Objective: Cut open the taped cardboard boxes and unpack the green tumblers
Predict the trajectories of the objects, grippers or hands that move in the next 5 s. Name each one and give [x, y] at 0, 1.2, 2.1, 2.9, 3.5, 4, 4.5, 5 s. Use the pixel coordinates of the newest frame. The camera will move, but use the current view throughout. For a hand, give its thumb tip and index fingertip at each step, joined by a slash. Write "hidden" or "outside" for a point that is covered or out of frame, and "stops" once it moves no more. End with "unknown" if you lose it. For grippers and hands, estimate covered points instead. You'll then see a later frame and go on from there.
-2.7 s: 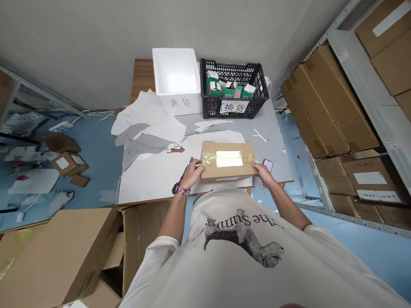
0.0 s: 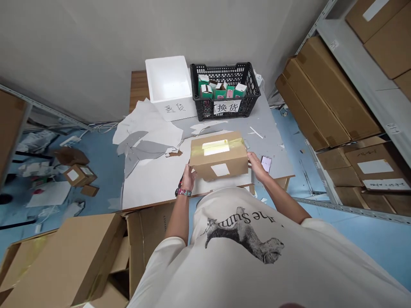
red and black utility knife: hidden [165, 163] hidden [189, 151] [197, 155] [227, 151] [237, 155] [242, 152]
left hand: [189, 162]/[196, 159] [177, 163]/[181, 164] [199, 160]/[190, 151] [192, 163]/[185, 156] [192, 165]/[186, 158] [192, 165]/[188, 158] [192, 165]/[188, 157] [203, 159]/[198, 147]
right hand: [248, 151]/[242, 152] [239, 150]/[242, 143] unknown

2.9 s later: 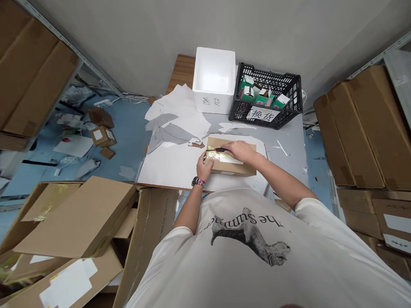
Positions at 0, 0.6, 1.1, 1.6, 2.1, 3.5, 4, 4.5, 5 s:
red and black utility knife: [222, 150] [230, 154] [262, 160] [269, 168] [269, 169] [276, 169] [257, 150] [254, 148] [266, 174]
left hand: [213, 159]/[207, 150] [212, 161]/[207, 152] [212, 161]/[208, 152] [212, 162]/[210, 152] [225, 159]/[222, 145] [229, 163]/[225, 151] [244, 180]/[244, 163] [243, 182]/[245, 165] [243, 182]/[246, 165]
right hand: [225, 151]/[221, 150] [237, 156]/[232, 156] [265, 163]/[262, 160] [277, 172]/[271, 169] [275, 172]/[269, 169] [283, 175]/[278, 170] [252, 161]/[255, 148] [249, 159]/[252, 147] [267, 178]/[262, 175]

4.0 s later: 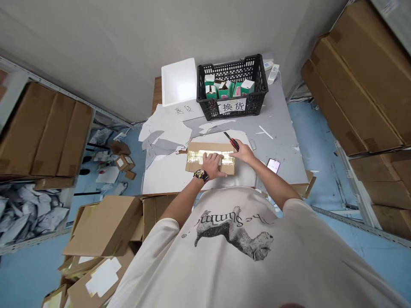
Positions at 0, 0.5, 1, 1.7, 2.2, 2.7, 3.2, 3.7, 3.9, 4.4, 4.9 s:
red and black utility knife: [233, 143] [231, 141] [247, 164] [244, 159] [240, 154] [247, 172] [248, 153] [236, 149] [237, 151] [248, 163] [248, 148]
left hand: [227, 175]/[224, 158] [227, 176]/[226, 159] [225, 177]/[226, 160] [226, 176]/[227, 159] [226, 176]/[228, 158] [225, 174]/[226, 158] [225, 160]/[224, 145] [222, 159]/[224, 143] [222, 159]/[224, 143] [221, 151]/[223, 141] [221, 153]/[222, 144]
right hand: [229, 154]/[232, 141] [228, 153]/[230, 140] [246, 167]/[244, 166] [245, 163]/[243, 161] [242, 160]/[244, 158] [244, 174]/[244, 175] [245, 156]/[245, 154] [229, 160]/[236, 147] [230, 158]/[237, 147] [249, 166]/[245, 158] [251, 153]/[249, 146]

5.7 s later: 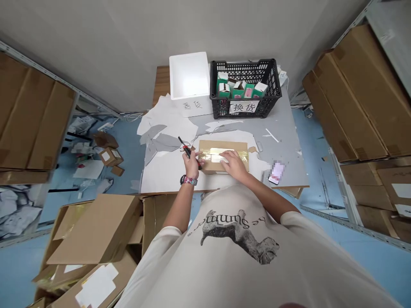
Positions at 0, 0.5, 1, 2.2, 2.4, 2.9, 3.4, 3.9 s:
red and black utility knife: [186, 148] [198, 160] [192, 161] [196, 161] [197, 162] [193, 171] [180, 167] [194, 167]
left hand: [196, 150]/[194, 150] [199, 160]/[202, 161] [192, 163]/[194, 160] [193, 165]/[198, 164] [194, 165]/[199, 165] [190, 173]/[195, 172] [179, 170]/[182, 161] [192, 172]/[198, 166]
right hand: [221, 160]/[217, 156] [209, 169]/[212, 159] [209, 162]/[214, 159] [212, 163]/[213, 162] [213, 162]/[214, 161] [214, 158]/[214, 159] [214, 156]/[212, 148] [215, 157]/[212, 149]

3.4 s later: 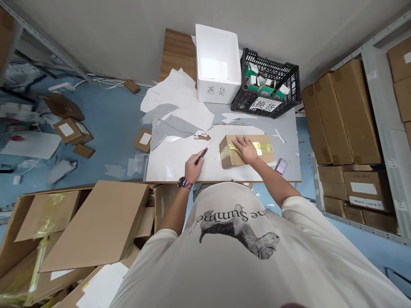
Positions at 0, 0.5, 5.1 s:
red and black utility knife: [202, 155] [215, 157] [198, 158]
left hand: [202, 158]/[203, 149] [212, 162]/[218, 156] [202, 157]/[200, 160]
right hand: [234, 148]/[231, 139] [234, 149]/[231, 140] [279, 151]/[274, 147]

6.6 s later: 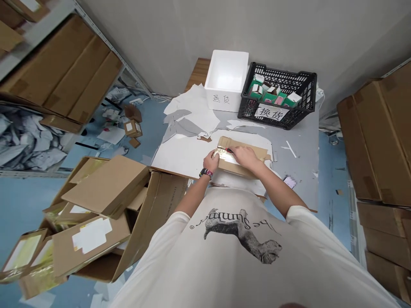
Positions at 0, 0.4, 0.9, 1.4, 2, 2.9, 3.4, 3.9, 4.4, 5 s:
red and black utility knife: [228, 150] [227, 150] [234, 152] [244, 156] [241, 155] [237, 153] [228, 149] [225, 150] [230, 152] [257, 160]
right hand: [232, 152]/[229, 151] [232, 153]/[227, 152] [243, 155]/[239, 154] [253, 160]/[250, 158] unknown

